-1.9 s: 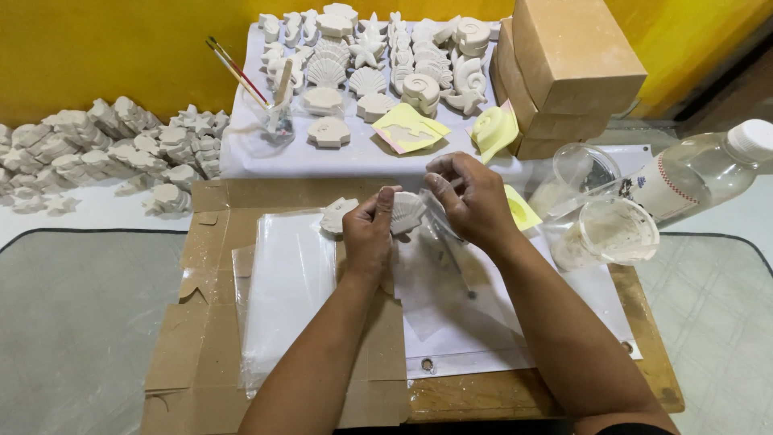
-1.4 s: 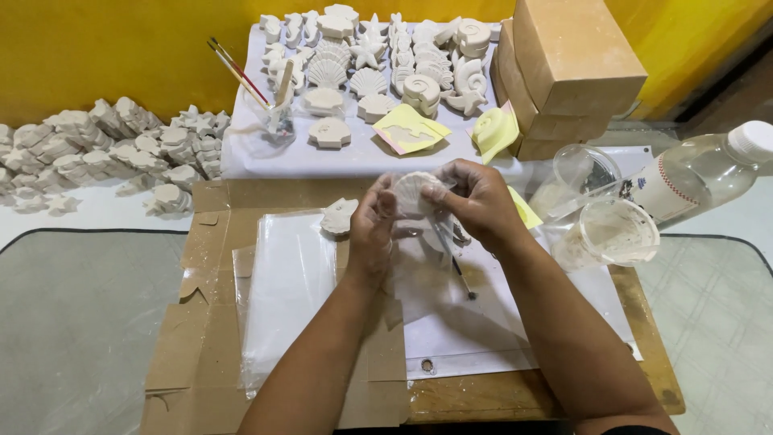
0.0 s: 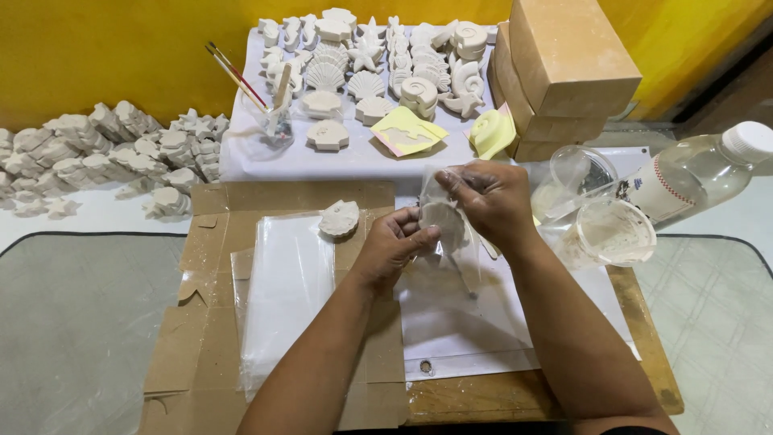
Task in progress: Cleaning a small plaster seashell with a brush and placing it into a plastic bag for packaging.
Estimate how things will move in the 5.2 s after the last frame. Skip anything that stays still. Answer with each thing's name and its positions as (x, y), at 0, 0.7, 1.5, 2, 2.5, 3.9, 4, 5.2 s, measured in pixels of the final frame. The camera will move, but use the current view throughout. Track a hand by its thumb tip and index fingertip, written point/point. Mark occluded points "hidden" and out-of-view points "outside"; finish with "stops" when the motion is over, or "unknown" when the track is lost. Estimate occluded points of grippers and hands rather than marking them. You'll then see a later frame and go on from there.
white plaster scallop shell: (441, 225) (462, 245) (383, 208) (377, 211) (378, 212) (386, 200) (390, 194) (404, 209)
clear plastic bag: (442, 239) (470, 200) (412, 202) (407, 206) (401, 212) (389, 201) (391, 197) (413, 202)
left hand: (443, 231)/(439, 219) (463, 276)/(459, 229) (359, 186)/(369, 192) (352, 191)/(369, 194) (345, 195)/(354, 197) (327, 197)/(337, 209) (318, 206)/(328, 211) (394, 187)/(397, 192)
right hand: (439, 174)/(441, 182) (493, 136)/(490, 147) (433, 224)/(433, 221) (416, 198)/(414, 201) (394, 230)/(404, 225) (395, 213)/(395, 216) (402, 211)/(402, 212) (423, 196)/(421, 194)

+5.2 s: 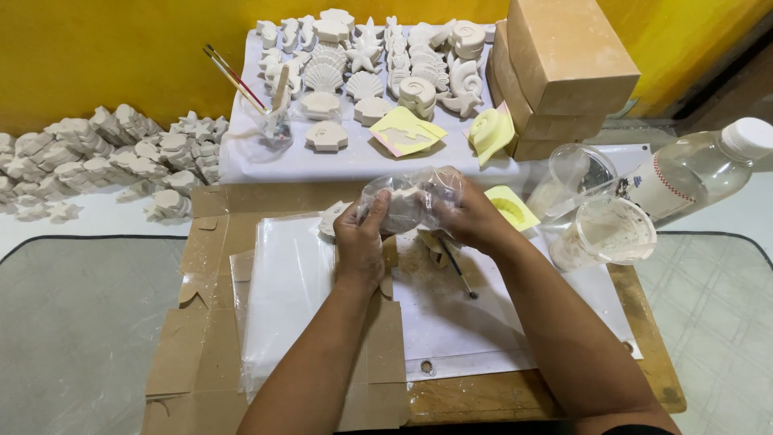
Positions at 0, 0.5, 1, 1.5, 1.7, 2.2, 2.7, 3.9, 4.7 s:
white plaster scallop shell: (402, 209) (404, 214) (405, 208) (419, 217) (418, 221) (425, 233) (403, 223) (412, 229) (414, 242)
clear plastic bag: (411, 202) (416, 206) (416, 203) (425, 211) (424, 211) (430, 208) (416, 189) (407, 176) (419, 209)
left hand: (392, 187)/(394, 192) (389, 195)/(387, 231) (381, 193)/(388, 196) (403, 198)/(410, 198) (401, 198)/(408, 195) (413, 206)/(415, 207) (383, 191)/(389, 188) (403, 195)/(406, 202) (420, 209)/(415, 213)
right hand: (421, 196)/(419, 193) (408, 206)/(413, 198) (411, 198)/(418, 195) (421, 196)/(421, 191) (426, 192)/(428, 192) (451, 165)/(439, 160) (409, 202)/(414, 192) (402, 205)/(424, 169) (436, 190)/(445, 184)

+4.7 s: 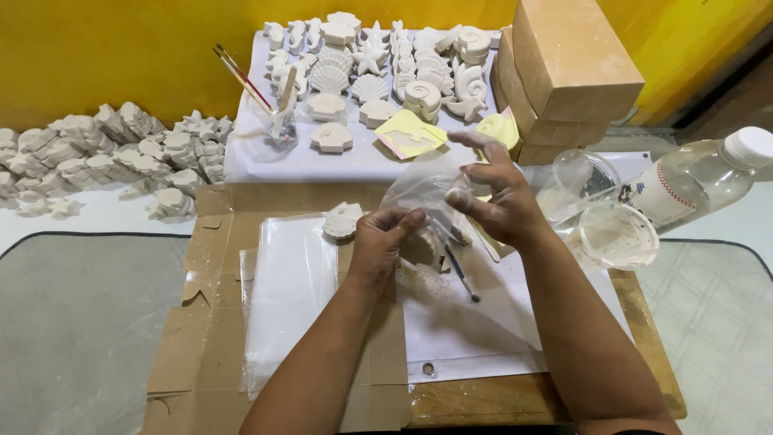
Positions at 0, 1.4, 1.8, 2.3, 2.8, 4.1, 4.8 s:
white plaster scallop shell: (419, 244) (408, 255) (428, 251) (439, 250) (403, 219) (438, 251) (411, 226)
clear plastic bag: (425, 211) (439, 213) (446, 215) (448, 207) (389, 167) (468, 199) (407, 175)
left hand: (426, 211)/(420, 216) (407, 200)/(411, 223) (417, 199)/(428, 220) (429, 215)/(433, 219) (383, 191)/(380, 185) (443, 242)/(437, 233) (409, 198)/(398, 196)
right hand: (443, 193)/(452, 187) (492, 163)/(484, 195) (469, 166)/(467, 168) (470, 170)/(479, 142) (403, 226)/(407, 219) (545, 144)/(524, 168) (407, 213)/(409, 199)

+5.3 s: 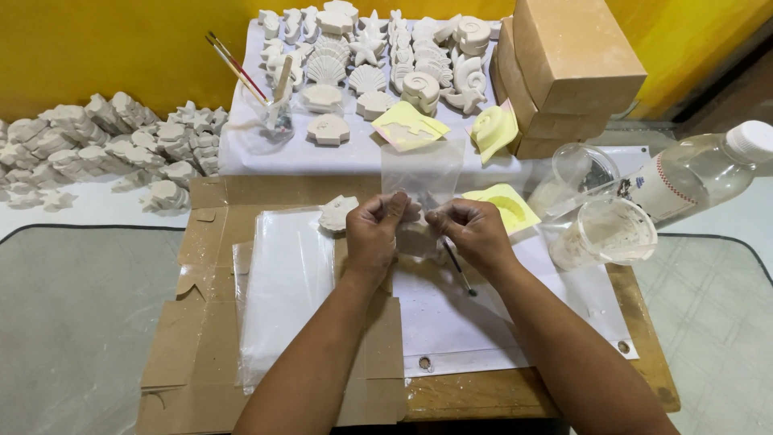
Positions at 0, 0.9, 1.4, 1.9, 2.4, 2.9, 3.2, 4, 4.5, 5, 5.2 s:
clear plastic bag: (419, 197) (422, 200) (417, 199) (416, 202) (420, 214) (420, 228) (421, 224) (419, 221) (417, 224) (416, 239) (416, 243)
left hand: (405, 192)/(410, 201) (387, 193)/(400, 188) (378, 186)/(392, 182) (383, 189)/(368, 172) (416, 215)/(400, 182) (401, 212)/(399, 200) (403, 205)/(401, 199) (405, 206)/(405, 209) (399, 199)/(397, 198) (389, 215)/(386, 203) (392, 225)/(391, 217)
right hand: (425, 214)/(429, 221) (440, 186)/(441, 190) (429, 201)/(430, 183) (444, 204)/(466, 171) (438, 216)/(447, 188) (440, 212)/(442, 206) (441, 209)/(448, 210) (438, 220)/(441, 213) (431, 223)/(441, 222) (445, 234)/(432, 231) (444, 241)/(431, 237)

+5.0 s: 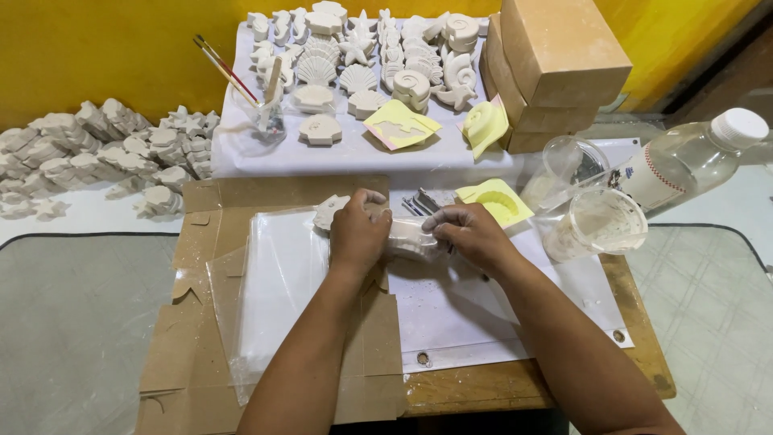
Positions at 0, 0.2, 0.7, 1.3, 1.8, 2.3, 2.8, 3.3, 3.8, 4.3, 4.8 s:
white plaster scallop shell: (409, 240) (409, 243) (408, 246) (424, 221) (415, 212) (413, 213) (421, 216) (425, 212) (425, 218) (422, 219) (416, 208)
clear plastic bag: (411, 236) (410, 240) (408, 242) (422, 221) (416, 209) (416, 209) (421, 212) (424, 209) (423, 216) (422, 217) (418, 207)
left hand: (383, 213)/(380, 201) (386, 222)/(385, 215) (384, 233)/(386, 227) (419, 197)/(416, 202) (417, 200)/(405, 205) (388, 180)/(398, 203) (412, 200)/(408, 201) (422, 211)/(408, 194) (407, 195)/(401, 186) (389, 186)/(394, 202) (418, 206)/(410, 206)
right hand: (439, 230)/(426, 227) (439, 237)/(426, 234) (418, 267)/(426, 245) (432, 229)/(435, 226) (415, 214)/(416, 197) (416, 224)/(418, 202) (405, 241)/(426, 180) (415, 243)/(429, 180) (424, 231)/(433, 224) (419, 227)/(429, 219) (452, 189)/(446, 187)

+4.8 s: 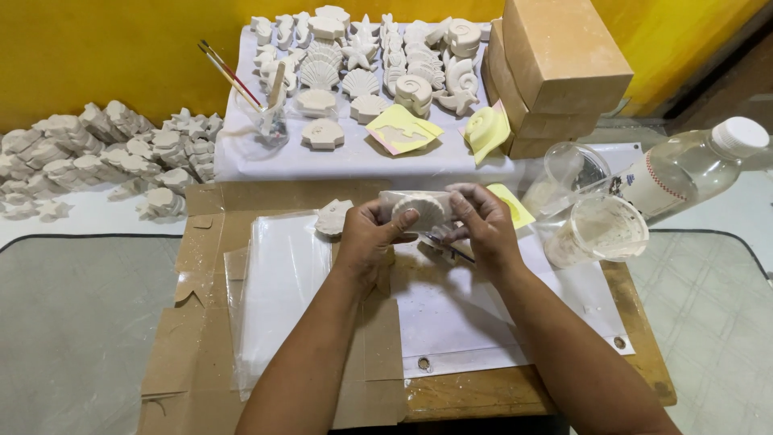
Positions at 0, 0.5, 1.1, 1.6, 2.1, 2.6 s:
right hand: (454, 194)/(448, 192) (456, 194)/(455, 204) (485, 183)/(475, 200) (445, 202)/(445, 192) (446, 209)/(452, 204) (452, 209)/(457, 199)

